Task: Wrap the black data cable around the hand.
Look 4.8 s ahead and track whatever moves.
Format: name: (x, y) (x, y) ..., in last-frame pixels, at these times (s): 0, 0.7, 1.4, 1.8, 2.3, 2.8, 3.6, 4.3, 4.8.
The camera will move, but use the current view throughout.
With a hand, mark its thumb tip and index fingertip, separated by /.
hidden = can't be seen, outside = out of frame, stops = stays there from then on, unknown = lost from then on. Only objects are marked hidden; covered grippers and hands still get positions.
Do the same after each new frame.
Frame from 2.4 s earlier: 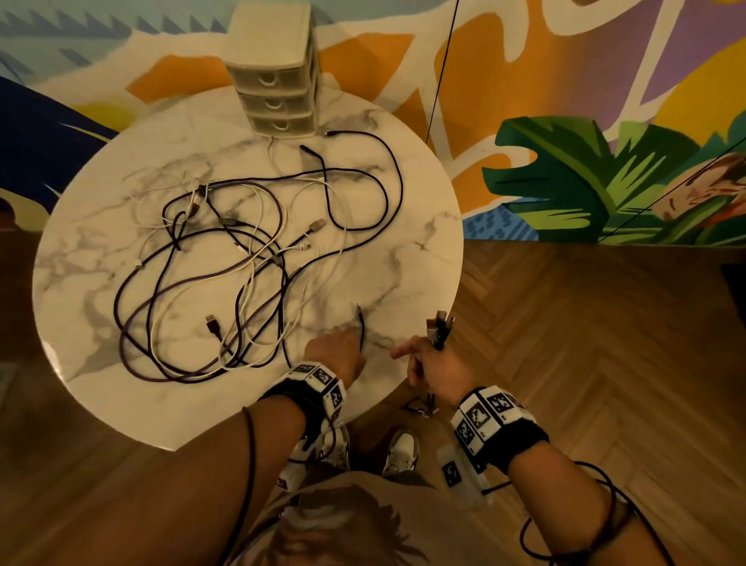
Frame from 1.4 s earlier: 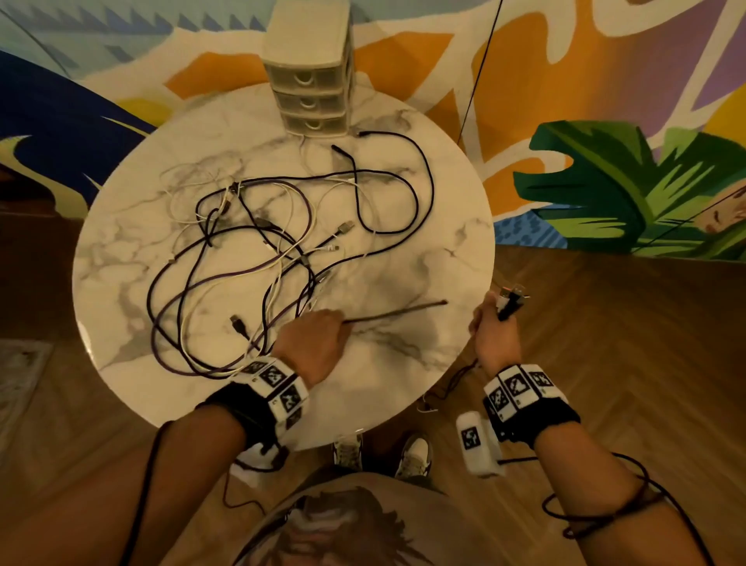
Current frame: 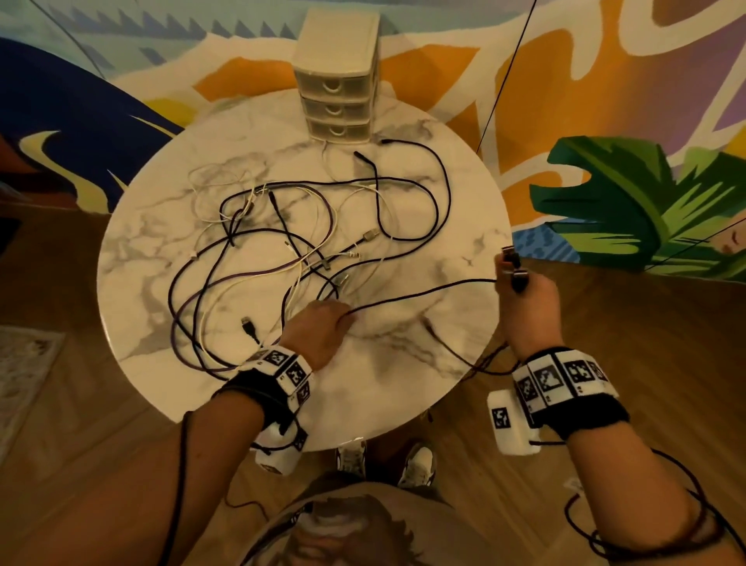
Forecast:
bundle of data cables: (515, 278) (544, 347) (557, 340) (557, 338) (592, 308) (581, 252) (697, 287) (548, 308) (532, 289)
black data cable: (414, 294) (500, 284) (537, 314) (546, 321) hidden hidden hidden hidden hidden
left hand: (355, 313)/(351, 319) (473, 210)/(479, 226) (557, 314)/(555, 317) (557, 319)/(565, 312) (566, 317)/(581, 331) (639, 249)/(595, 263) (709, 277)/(666, 303) (564, 305)/(551, 313) (554, 293)/(556, 308)
right hand: (500, 272)/(499, 297) (536, 349)/(532, 361) (514, 341)/(507, 352) (511, 328)/(514, 335) (564, 289)/(524, 273) (532, 411)/(536, 433) (517, 405)/(525, 383) (594, 269)/(555, 261) (562, 316)/(547, 258)

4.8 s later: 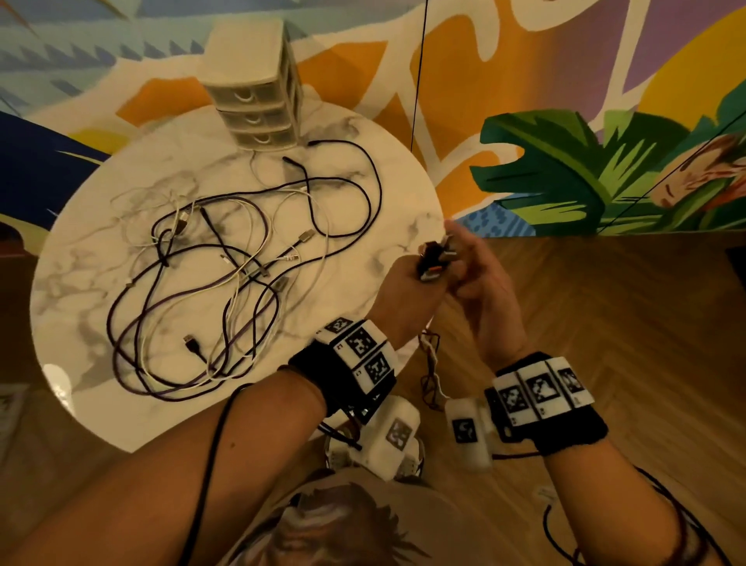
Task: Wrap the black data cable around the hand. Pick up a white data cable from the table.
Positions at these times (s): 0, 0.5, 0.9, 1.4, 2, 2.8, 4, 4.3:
bundle of data cables: (432, 264) (421, 279) (389, 295) (338, 303) (400, 265) (353, 342) (428, 312) (428, 326)
white data cable: (312, 286) (312, 286) (312, 286) (319, 341) (335, 311) (348, 333) (380, 291) (377, 320)
left hand: (453, 264)/(455, 278) (440, 290)/(426, 258) (258, 363)/(247, 350) (296, 354)/(297, 340) (179, 312)/(184, 313) (333, 321)/(322, 339) (377, 225)/(389, 231) (396, 199)/(412, 230)
right hand: (456, 284)/(438, 232) (393, 310)/(396, 295) (362, 305)/(374, 332) (307, 312)/(302, 339) (385, 238)/(366, 270) (323, 351)/(328, 383) (385, 320)/(393, 339) (390, 337)/(398, 355)

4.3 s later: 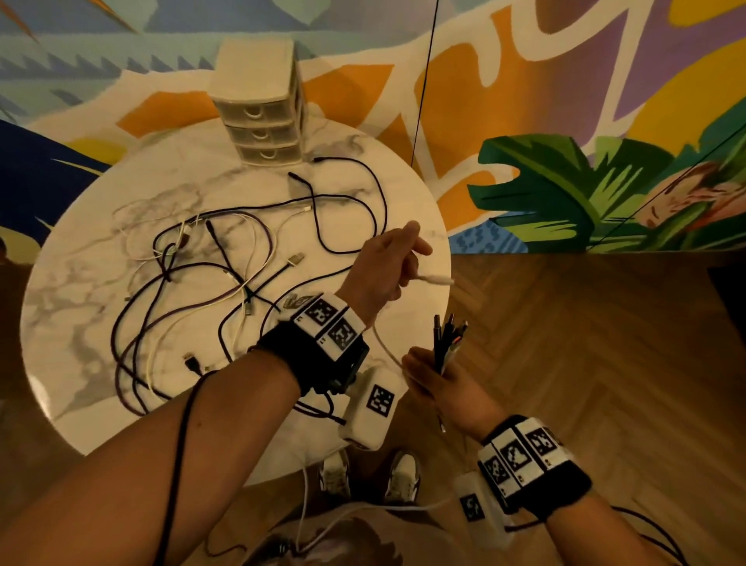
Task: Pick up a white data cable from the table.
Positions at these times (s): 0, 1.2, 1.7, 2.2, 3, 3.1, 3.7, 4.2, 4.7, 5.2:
bundle of data cables: (444, 347) (463, 285) (474, 291) (504, 271) (505, 275) (521, 277) (563, 284) (565, 247) (531, 245) (528, 248)
white data cable: (387, 338) (417, 374) (415, 375) (403, 407) (433, 395) (455, 414) (484, 382) (506, 342) (526, 307) (523, 312)
left hand: (415, 221)/(429, 252) (453, 263)/(460, 263) (467, 267)/(474, 261) (391, 406)/(384, 399) (404, 374)/(382, 395) (428, 407)/(415, 426) (543, 329)/(543, 300) (581, 247)/(560, 276) (549, 234)/(515, 247) (554, 251)/(524, 272)
right hand: (405, 357)/(415, 376) (424, 292)/(416, 298) (429, 298)/(432, 305) (475, 241)/(476, 286) (476, 250)/(483, 289) (493, 249)/(497, 292) (536, 251)/(494, 278) (482, 318)/(502, 337) (507, 332)/(518, 355) (491, 318)/(508, 341)

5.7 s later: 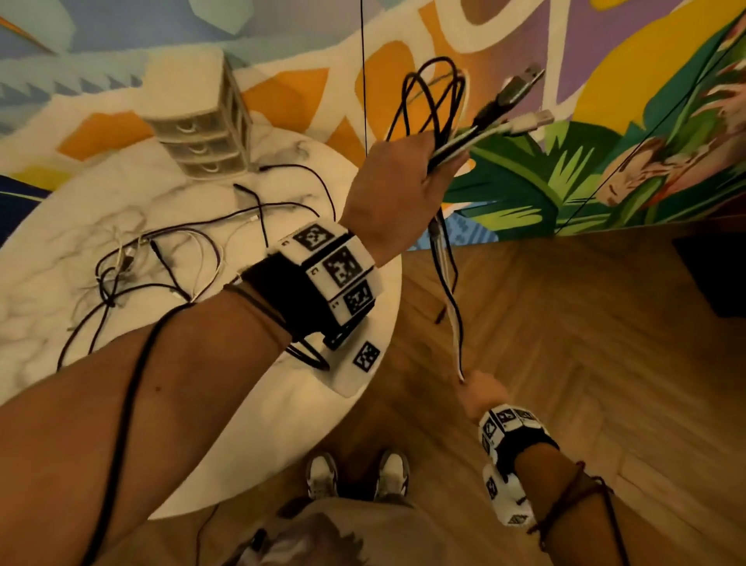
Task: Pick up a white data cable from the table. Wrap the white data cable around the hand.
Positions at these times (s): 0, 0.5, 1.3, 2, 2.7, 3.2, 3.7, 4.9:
bundle of data cables: (443, 152) (429, 140) (434, 239) (456, 242) (456, 275) (439, 297) (418, 284) (395, 320)
white data cable: (452, 309) (478, 326) hidden hidden hidden hidden hidden hidden
left hand: (462, 144)/(446, 165) (447, 132)/(446, 151) (457, 243)/(438, 264) (472, 256)/(462, 278) (412, 252)/(409, 250) (463, 299)/(477, 250) (441, 283)/(441, 248) (237, 358)/(228, 353)
right hand: (449, 372)/(457, 393) (487, 394)/(493, 410) (424, 268)/(414, 269) (452, 296)/(439, 281) (422, 262)/(404, 282) unknown

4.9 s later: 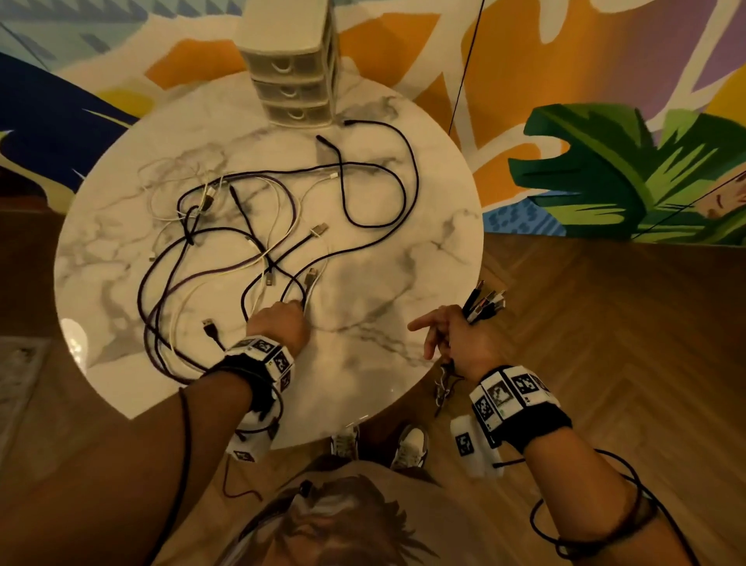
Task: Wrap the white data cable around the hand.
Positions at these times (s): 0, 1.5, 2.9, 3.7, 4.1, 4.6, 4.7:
bundle of data cables: (478, 312) (427, 297) (479, 282) (431, 286) (415, 299) (456, 294) (422, 299)
dark purple-black data cable: (212, 271) (359, 303) (403, 342) (373, 306) (359, 301) (356, 290) (352, 293)
left hand: (306, 318)/(296, 311) (365, 304)/(359, 312) (407, 364)/(404, 367) (371, 317)/(369, 317) (362, 314)/(362, 307) (307, 305)/(305, 312) (337, 309)/(330, 317)
right hand: (445, 307)/(411, 328) (387, 279)/(358, 285) (452, 256)/(443, 294) (404, 276)/(381, 297) (384, 285)/(371, 319) (433, 271)/(393, 271) (404, 281)/(361, 294)

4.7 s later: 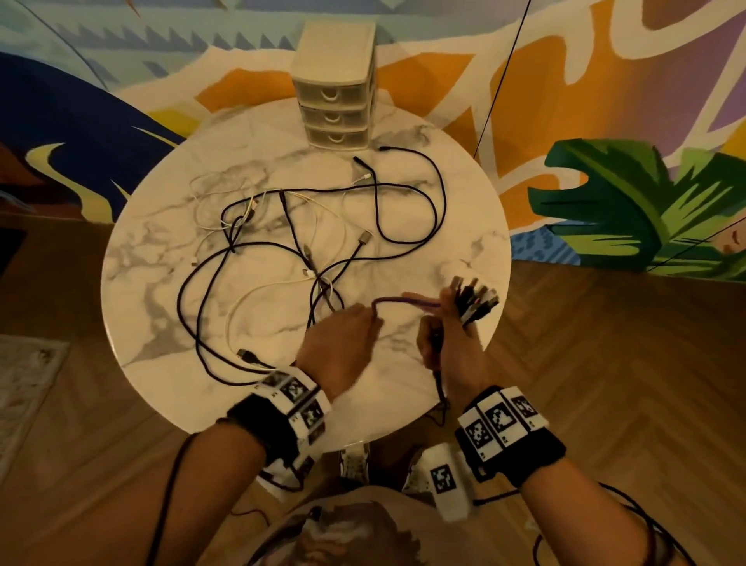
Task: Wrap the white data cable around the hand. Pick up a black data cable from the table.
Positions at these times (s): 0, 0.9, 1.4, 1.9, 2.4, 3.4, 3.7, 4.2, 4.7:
bundle of data cables: (469, 307) (505, 302) (550, 306) (608, 372) (733, 411) (737, 291) (696, 281) (638, 326) (674, 236)
dark purple-black data cable: (396, 300) (413, 321) (465, 298) (563, 385) hidden hidden hidden hidden hidden
left hand: (380, 316)/(370, 324) (372, 332)/(367, 337) (449, 391)/(441, 398) (614, 340)/(607, 334) (504, 399)/(510, 385) outside outside/(738, 305) (673, 341)/(623, 343) outside/(711, 266)
right hand: (453, 289)/(409, 301) (473, 288)/(450, 298) (523, 291)/(498, 312) (575, 367)/(571, 390) (696, 378)/(665, 414) (559, 343)/(574, 373) (559, 371)/(559, 387) (603, 353)/(612, 371) (560, 372)/(581, 393)

